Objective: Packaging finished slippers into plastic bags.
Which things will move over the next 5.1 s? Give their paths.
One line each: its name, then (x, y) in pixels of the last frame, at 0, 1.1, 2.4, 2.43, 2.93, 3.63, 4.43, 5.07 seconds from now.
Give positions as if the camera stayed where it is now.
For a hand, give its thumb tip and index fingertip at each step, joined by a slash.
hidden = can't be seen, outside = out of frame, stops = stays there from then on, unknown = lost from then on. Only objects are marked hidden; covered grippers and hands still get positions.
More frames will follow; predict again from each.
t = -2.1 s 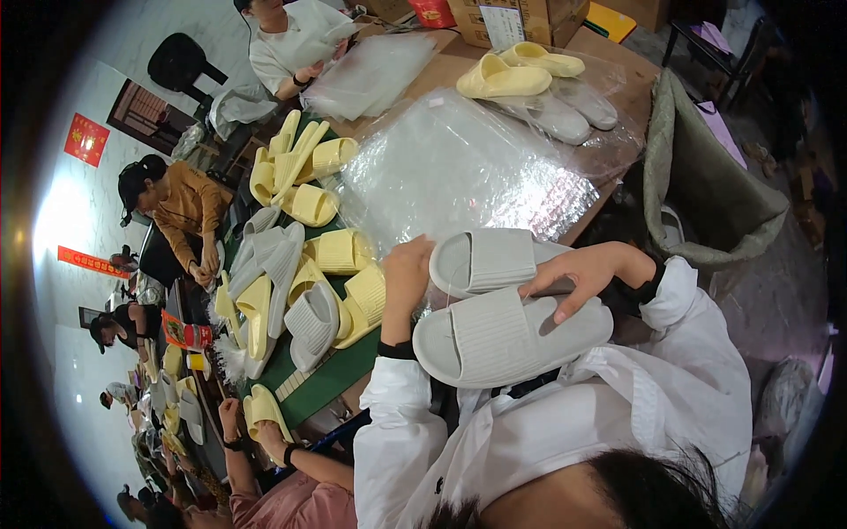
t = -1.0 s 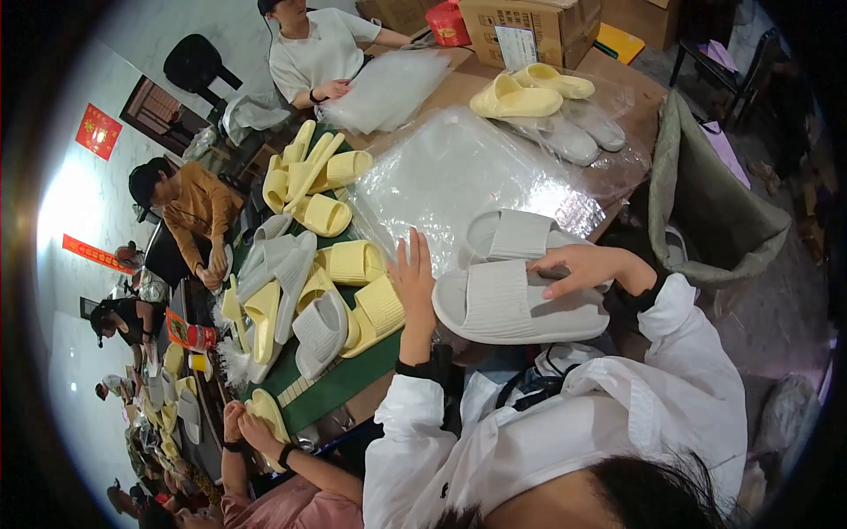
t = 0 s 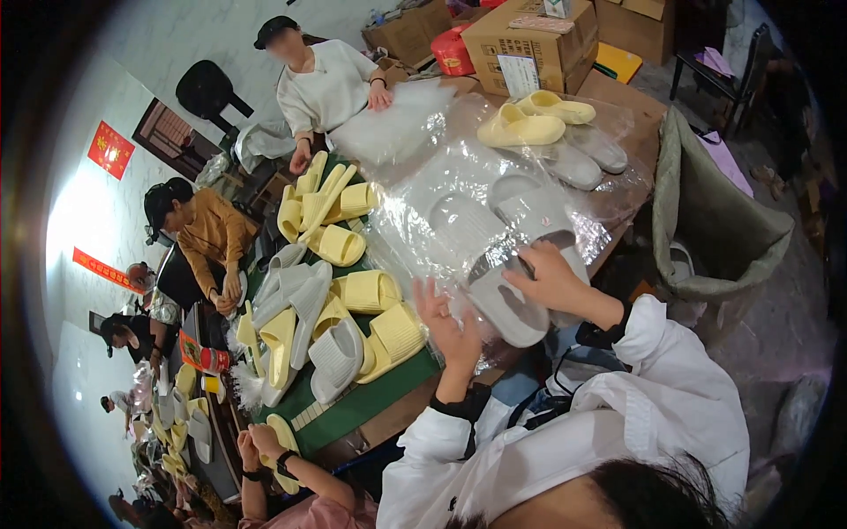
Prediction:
pair of grey slippers: (510, 254) (486, 245) (470, 215) (472, 218) (489, 220) (498, 107) (478, 114) (478, 114)
clear plastic bag: (476, 231) (478, 232) (475, 232) (475, 232) (482, 227) (507, 114) (489, 113) (489, 113)
pair of yellow slippers: hidden hidden (274, 445) (274, 445) (274, 445) (274, 445) (274, 445) (280, 299)
left hand: (466, 310)/(445, 284) (464, 307)/(454, 291) (476, 303)/(468, 286) (479, 302)/(470, 285) (534, 325)/(532, 297) (524, 325)/(516, 299) (329, 301)/(297, 290) (287, 276)/(272, 281)
right hand: (509, 280)/(516, 261) (494, 330)/(501, 314) (494, 332)/(493, 337) (495, 331)/(492, 344) (522, 247)/(529, 209) (533, 112)/(525, 119) (485, 277)/(476, 266) (487, 279)/(482, 269)

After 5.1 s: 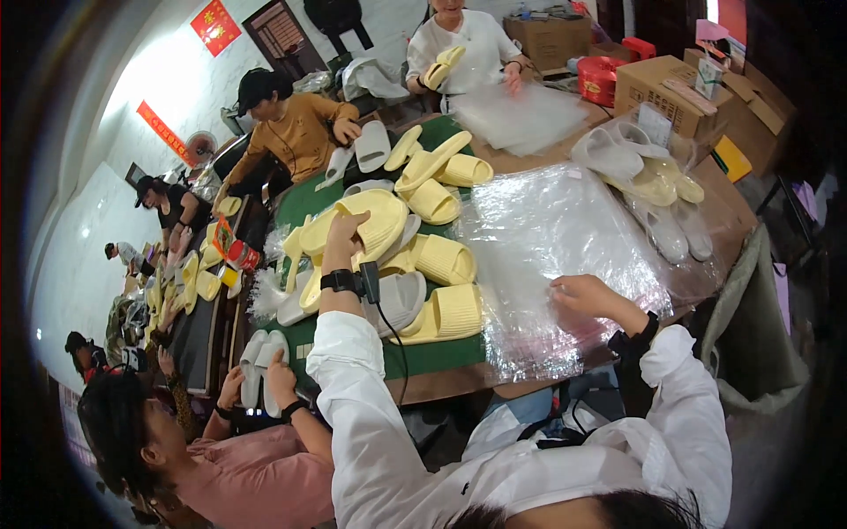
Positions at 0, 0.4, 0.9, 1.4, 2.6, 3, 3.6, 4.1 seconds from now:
pair of yellow slippers: (357, 227) (325, 239) (365, 224) (379, 211) (574, 252) (566, 246) (563, 247) (554, 249)
clear plastic bag: (556, 264) (533, 265) (549, 258) (557, 260) (563, 271) (555, 266) stops
left hand: (365, 209)/(343, 207) (326, 237)/(330, 226) (363, 203)/(361, 209) (382, 199)/(374, 209) (566, 313)/(556, 302) (562, 333)/(564, 314) (562, 338)/(565, 316) (561, 337)/(559, 314)
right hand: (556, 298)/(553, 287) (538, 300)/(535, 292) (549, 300)/(544, 292) (555, 305)/(552, 292) (582, 310)/(581, 291) (557, 236)/(563, 220) (562, 229)/(571, 209) (539, 258)/(543, 237)

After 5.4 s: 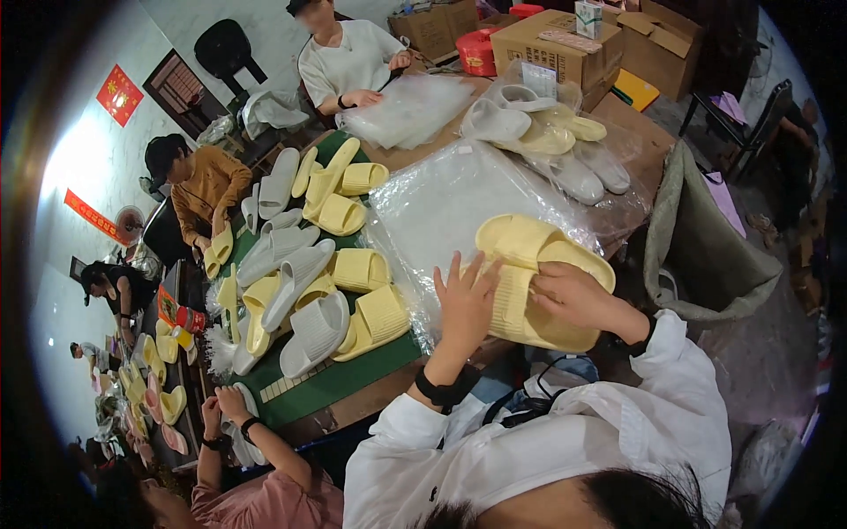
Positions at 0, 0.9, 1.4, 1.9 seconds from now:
pair of yellow slippers: (540, 282) (462, 235) (457, 259) (455, 258)
clear plastic bag: (463, 231) (475, 234) (458, 264) (448, 264)
left hand: (492, 283)/(498, 260) (506, 294)/(510, 273) (502, 302)/(491, 279) (495, 295)/(484, 270)
right hand: (536, 301)/(539, 292) (519, 313)/(512, 292) (512, 314)/(505, 251) (496, 336)/(481, 267)

